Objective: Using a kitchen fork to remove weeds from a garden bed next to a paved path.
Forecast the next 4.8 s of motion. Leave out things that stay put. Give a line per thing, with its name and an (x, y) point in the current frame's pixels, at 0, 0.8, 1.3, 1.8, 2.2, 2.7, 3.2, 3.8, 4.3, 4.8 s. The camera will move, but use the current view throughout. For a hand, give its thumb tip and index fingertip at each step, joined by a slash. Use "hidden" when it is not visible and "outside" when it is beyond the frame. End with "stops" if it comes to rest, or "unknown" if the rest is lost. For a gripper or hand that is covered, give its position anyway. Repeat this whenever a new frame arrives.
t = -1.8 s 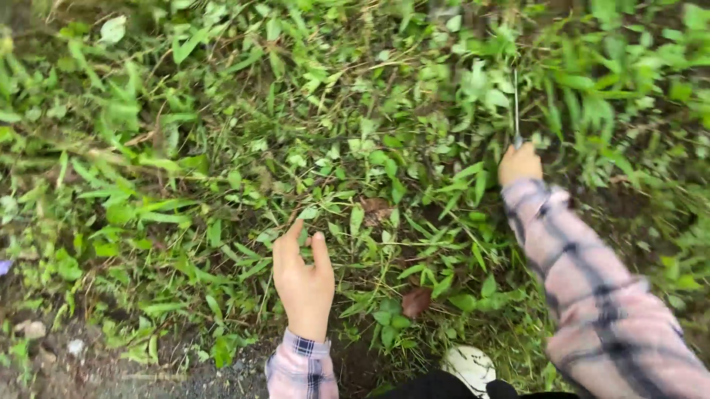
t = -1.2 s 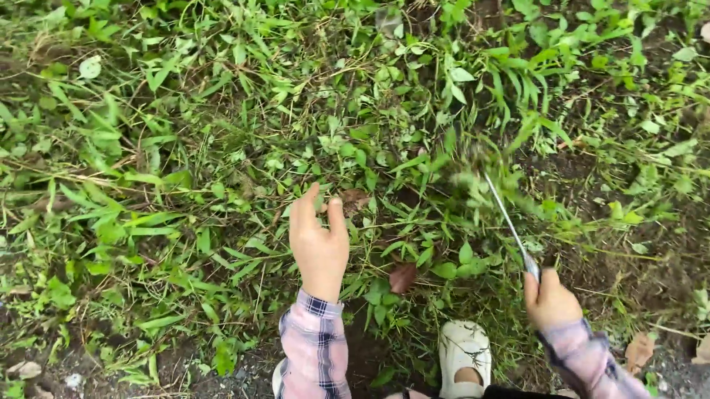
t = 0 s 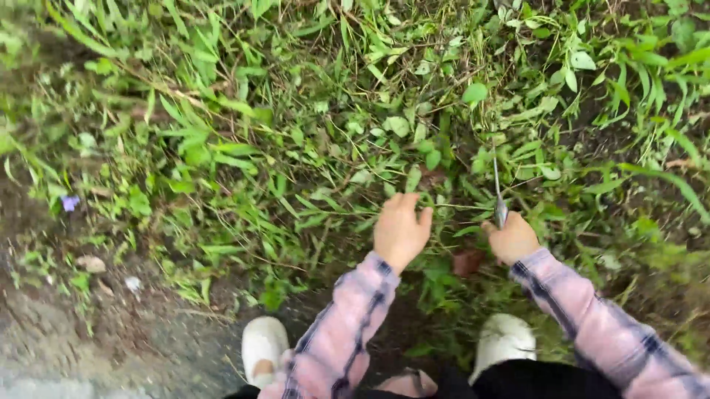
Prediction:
metal weeding fork with grey handle: (497, 183) (148, 106) (235, 141) (243, 138) (168, 81) (138, 70) (264, 139) (276, 140) (206, 61) (52, 92)
clump of green weeds: hidden hidden (118, 79) (174, 65) (121, 39) (65, 31) (161, 87) (184, 98) (124, 43) outside
left hand: (431, 213)/(419, 200) (73, 158)/(64, 151) (121, 120)/(84, 83) (193, 96)/(184, 87) (159, 101)/(153, 99) (120, 142)/(43, 136) (109, 94)/(95, 75) (203, 93)/(200, 94) (121, 110)/(119, 114) (91, 96)/(55, 86)
right hand: (482, 227)/(495, 235) (163, 168)/(184, 154) (269, 206)/(272, 204) (271, 200)/(280, 189) (217, 155)/(223, 145) (181, 98)/(207, 95) (287, 195)/(305, 196) (300, 204)/(312, 208) (230, 123)/(233, 137) (116, 152)/(157, 146)

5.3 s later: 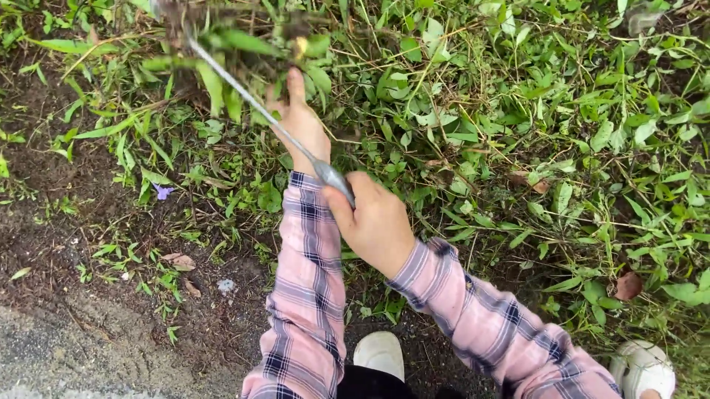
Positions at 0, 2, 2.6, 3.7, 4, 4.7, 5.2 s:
metal weeding fork with grey handle: (264, 113) (523, 226) (524, 218) outside outside outside outside
long thin brown twig: hidden (384, 102) (383, 137) (680, 123) stops
left hand: (289, 71)/(269, 82) (278, 77)/(236, 55) (454, 162)/(454, 155) (350, 136)/(353, 98) (434, 127)/(414, 89) (554, 159)/(536, 144) (508, 163)/(491, 156)
right hand: (329, 194)/(344, 193) (564, 263)/(585, 268) (571, 260)/(603, 261) outside outside outside outside

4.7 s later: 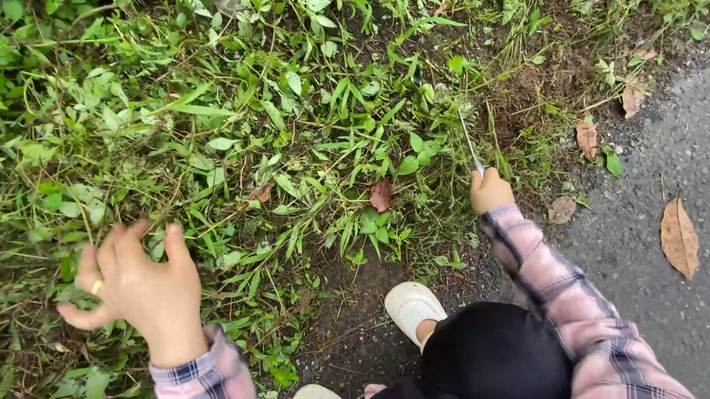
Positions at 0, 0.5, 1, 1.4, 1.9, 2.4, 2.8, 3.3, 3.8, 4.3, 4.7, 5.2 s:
metal weeding fork with grey handle: (468, 140) (544, 192) (478, 65) (481, 189) (400, 60) (410, 141) (422, 155) (462, 216) (346, 113) (301, 197) (286, 201) (291, 196)
left hand: (168, 228)/(146, 230) (173, 242)/(160, 247) (187, 252)/(176, 259) (225, 224)/(212, 225) (213, 241)/(199, 245) (222, 235)/(208, 236) (215, 234)/(201, 236) (210, 231)/(200, 233) (214, 231)/(198, 230) (227, 212)/(199, 209) (206, 226)/(203, 226) (220, 224)/(177, 213)
right hand: (475, 174)/(476, 188) (553, 228)/(561, 250) (476, 101)/(482, 109) (488, 224)/(496, 233) (410, 99)/(426, 100) (421, 174)/(431, 185) (430, 186)/(444, 197) (488, 254)/(499, 266) (402, 171)/(411, 168) (365, 228)/(373, 217) (355, 232)/(363, 233) (355, 228)/(362, 242)

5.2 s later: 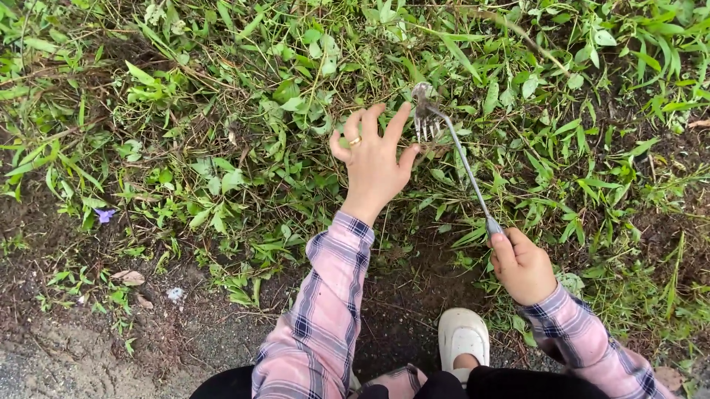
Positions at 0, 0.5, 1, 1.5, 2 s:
metal weeding fork with grey handle: (467, 168) (454, 175) (454, 168) (436, 174) (432, 185)
left hand: (417, 145)/(404, 112) (413, 148)/(407, 113) (429, 154)/(416, 131) (431, 145)/(408, 108) (429, 145)/(391, 115)
right hand: (499, 235)/(491, 250) (490, 239)/(486, 255) (490, 234)/(484, 252) (483, 241)/(485, 246) (476, 247)/(484, 250)

